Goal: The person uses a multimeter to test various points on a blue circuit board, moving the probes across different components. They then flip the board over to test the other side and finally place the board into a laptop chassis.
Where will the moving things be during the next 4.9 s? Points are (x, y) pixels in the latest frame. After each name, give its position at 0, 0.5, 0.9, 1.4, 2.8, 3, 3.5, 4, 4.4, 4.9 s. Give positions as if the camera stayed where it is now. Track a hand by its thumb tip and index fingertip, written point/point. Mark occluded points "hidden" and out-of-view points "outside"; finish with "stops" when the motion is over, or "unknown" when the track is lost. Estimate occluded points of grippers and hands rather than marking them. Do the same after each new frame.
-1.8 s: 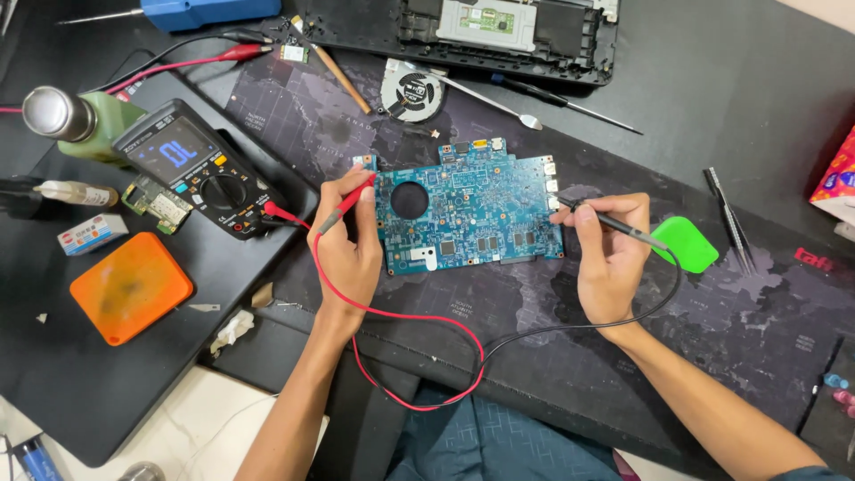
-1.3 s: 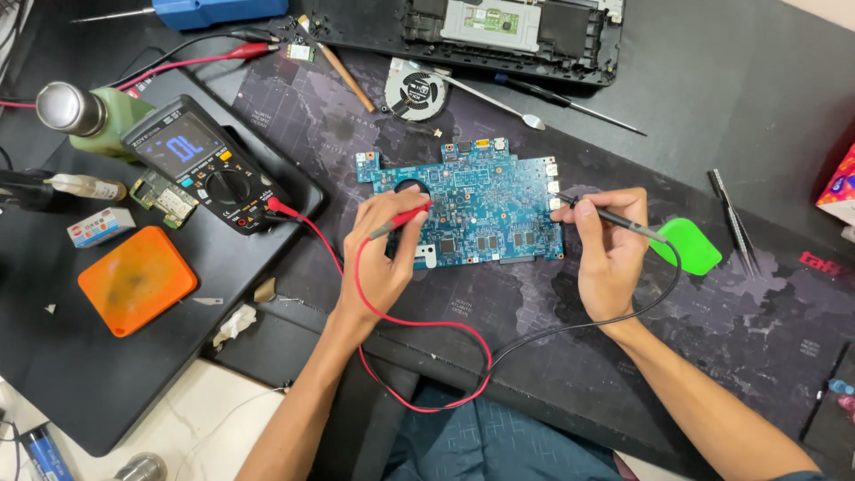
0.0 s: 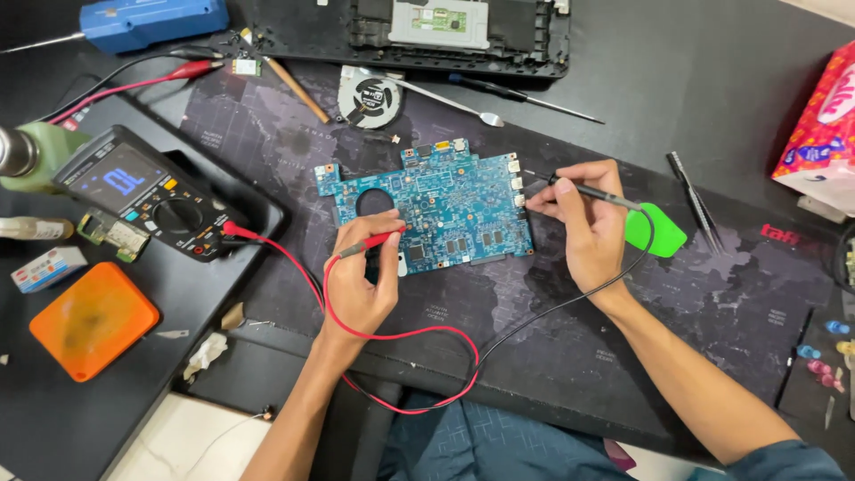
black multimeter probe: (588, 191) (575, 201) (568, 205) (571, 205) (579, 206) (580, 224) (587, 230) (578, 236) stops
right hand: (562, 183)/(564, 177) (541, 195)/(549, 190) (535, 198)/(544, 194) (538, 197)/(549, 193) (560, 198)/(547, 185) (568, 213)/(546, 207) (547, 228)/(561, 224) (538, 234)/(550, 229) stops

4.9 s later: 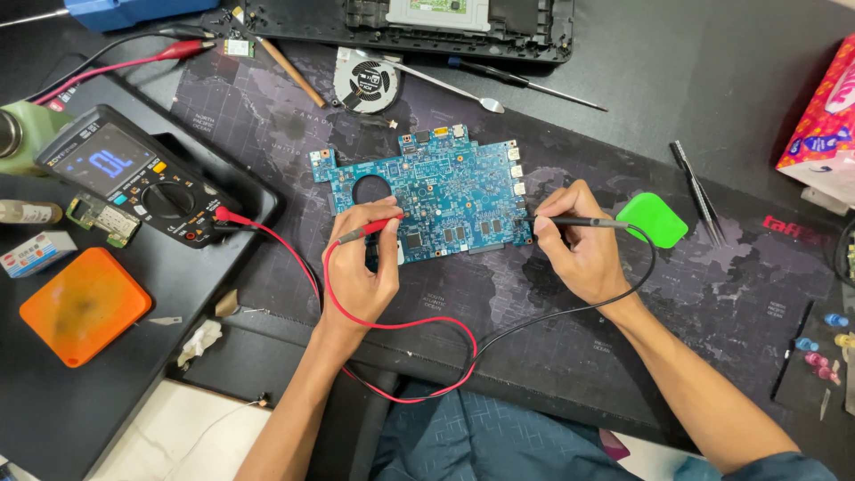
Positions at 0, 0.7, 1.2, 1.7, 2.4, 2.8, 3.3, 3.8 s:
black multimeter probe: (578, 222) (575, 214) (573, 207) (574, 200) (534, 171) (474, 132) (485, 136) (477, 145)
right hand: (536, 221)/(548, 214) (535, 217)/(549, 212) (534, 211)/(545, 210) (535, 208)/(544, 203) (493, 176)/(499, 164) (444, 135)/(440, 126) (455, 142)/(462, 133) (446, 150)/(452, 144)

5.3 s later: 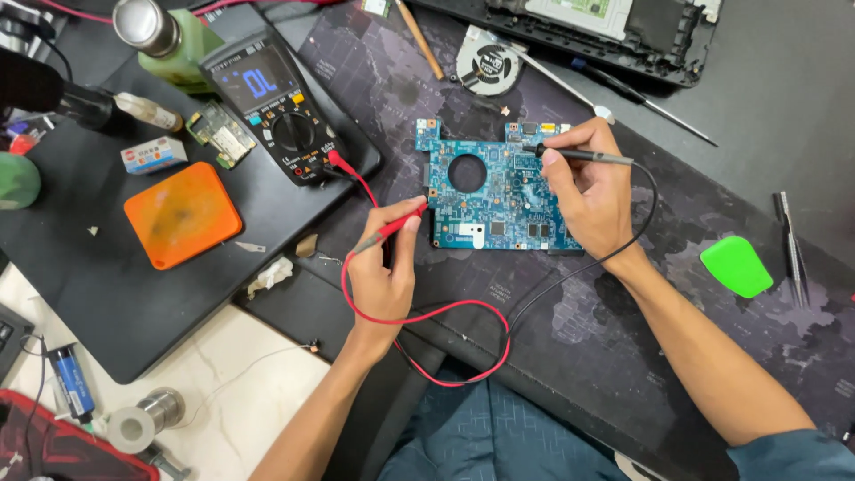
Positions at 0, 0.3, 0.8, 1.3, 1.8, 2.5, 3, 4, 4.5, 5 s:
black multimeter probe: (580, 155) (583, 154) (579, 176) (516, 206) stops
right hand: (547, 155)/(555, 147) (546, 154)/(556, 144) (541, 174)/(551, 160) (486, 210)/(493, 201) (482, 212)/(487, 203) stops

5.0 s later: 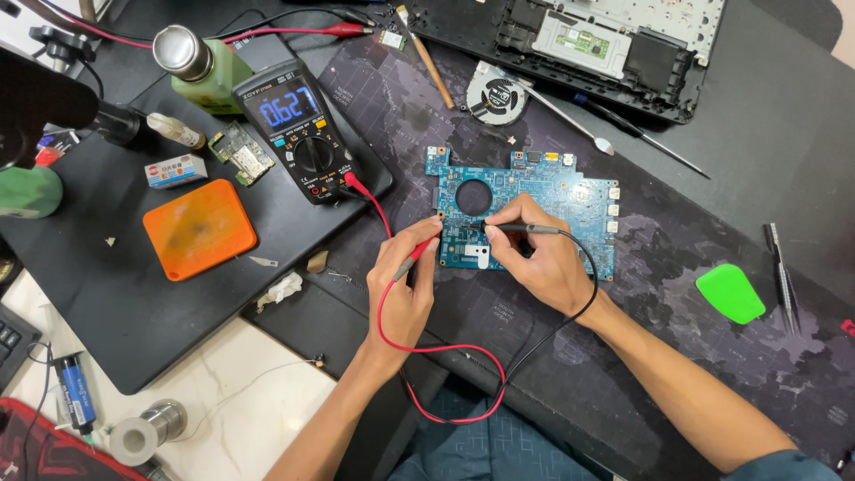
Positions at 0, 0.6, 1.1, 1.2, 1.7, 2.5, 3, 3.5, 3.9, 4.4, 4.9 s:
red multimeter probe: (415, 254) (417, 250) (461, 255) (482, 258) (517, 232) (528, 232) (531, 229) (533, 233) stops
black multimeter probe: (521, 227) (525, 230) (694, 235) (695, 243) (668, 274) (661, 226) (663, 223) (631, 207) (632, 208) (669, 261) (655, 262)
left hand: (433, 244)/(437, 228) (436, 240)/(440, 224) (479, 248)/(485, 232) (502, 250)/(507, 237) (536, 228)/(543, 217) (551, 227)/(556, 215) (550, 228)/(557, 214) (550, 229)/(557, 219) stops
right hand: (491, 236)/(494, 226) (495, 235)/(499, 225) (678, 221)/(688, 213) (678, 229)/(687, 221) (651, 256)/(660, 248) (644, 210)/(643, 204) (647, 210)/(645, 192) (600, 205)/(601, 197) (600, 206)/(600, 199) (628, 255)/(630, 250) (618, 258)/(624, 254)

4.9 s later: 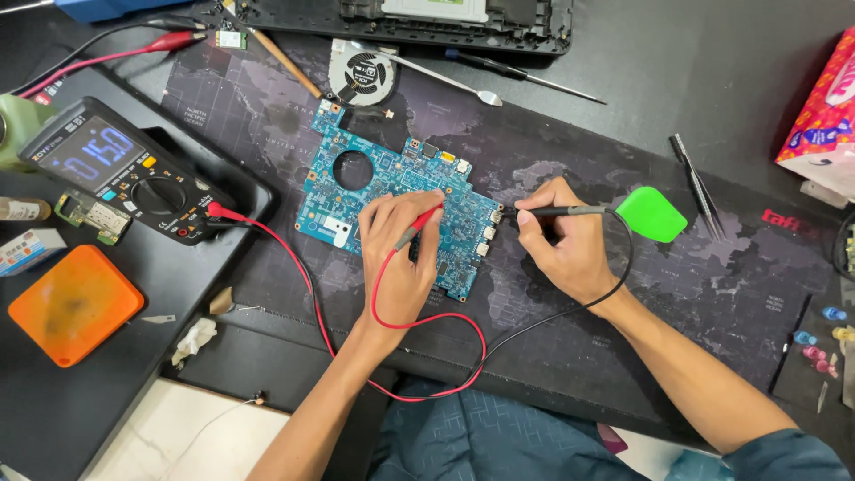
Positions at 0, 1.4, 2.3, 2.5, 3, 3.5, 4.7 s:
red multimeter probe: (418, 224) (395, 227) (460, 302) (455, 309) (491, 291) (485, 279) (476, 277)
black multimeter probe: (556, 211) (506, 227) (501, 286) (479, 282) (514, 258) (519, 254) (506, 250)
blue circuit board: (399, 206) (403, 203) (435, 206) (436, 199) stops
left hand: (437, 214)/(440, 201) (415, 216)/(415, 201) (453, 301)/(454, 282) (438, 310)/(434, 289) (366, 262)/(313, 218) (141, 168)/outside (129, 164)/outside
right hand: (521, 217)/(526, 211) (455, 302)/(491, 235) (465, 313)/(471, 289) (448, 314)/(450, 292) (484, 285)/(501, 281) (483, 272)/(499, 262) (473, 271)/(486, 258)

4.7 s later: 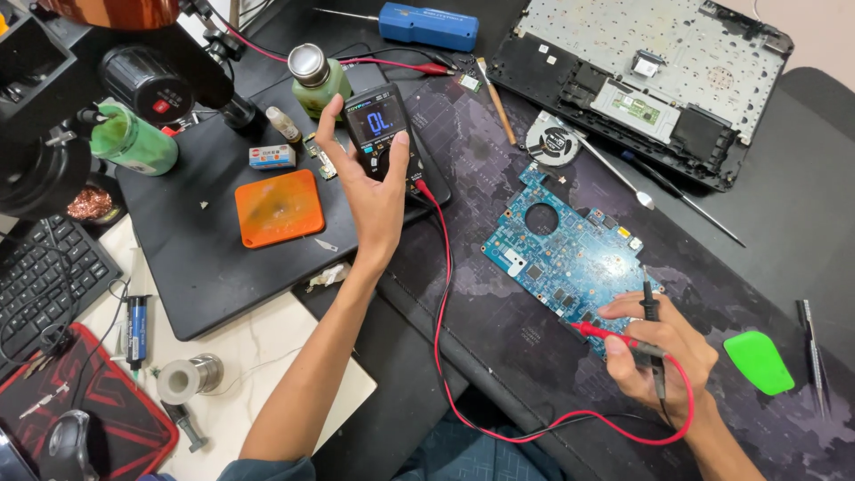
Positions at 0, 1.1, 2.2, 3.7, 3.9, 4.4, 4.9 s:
red multimeter probe: (612, 338) (582, 323) (531, 244) (547, 223) (553, 227) (583, 242) (581, 243)
black multimeter probe: (652, 327) (629, 319) (685, 266) (696, 284) (695, 285) (751, 303) (749, 339)
blue circuit board: (572, 263) (583, 257) (583, 282) (587, 278) (587, 278) (598, 277) (595, 281)
left hand: (402, 138)/(336, 98) (550, 300)/(578, 274) (555, 250)/(558, 238) (573, 225)/(574, 219) (576, 230)/(575, 220) (597, 244)/(605, 216) (563, 335)/(578, 228)
right hand: (611, 331)/(628, 326) (586, 334)/(613, 316) (689, 271)/(687, 243) (667, 269)/(652, 258) (665, 270)/(650, 259) (732, 286)/(716, 273) (726, 323)/(722, 307)

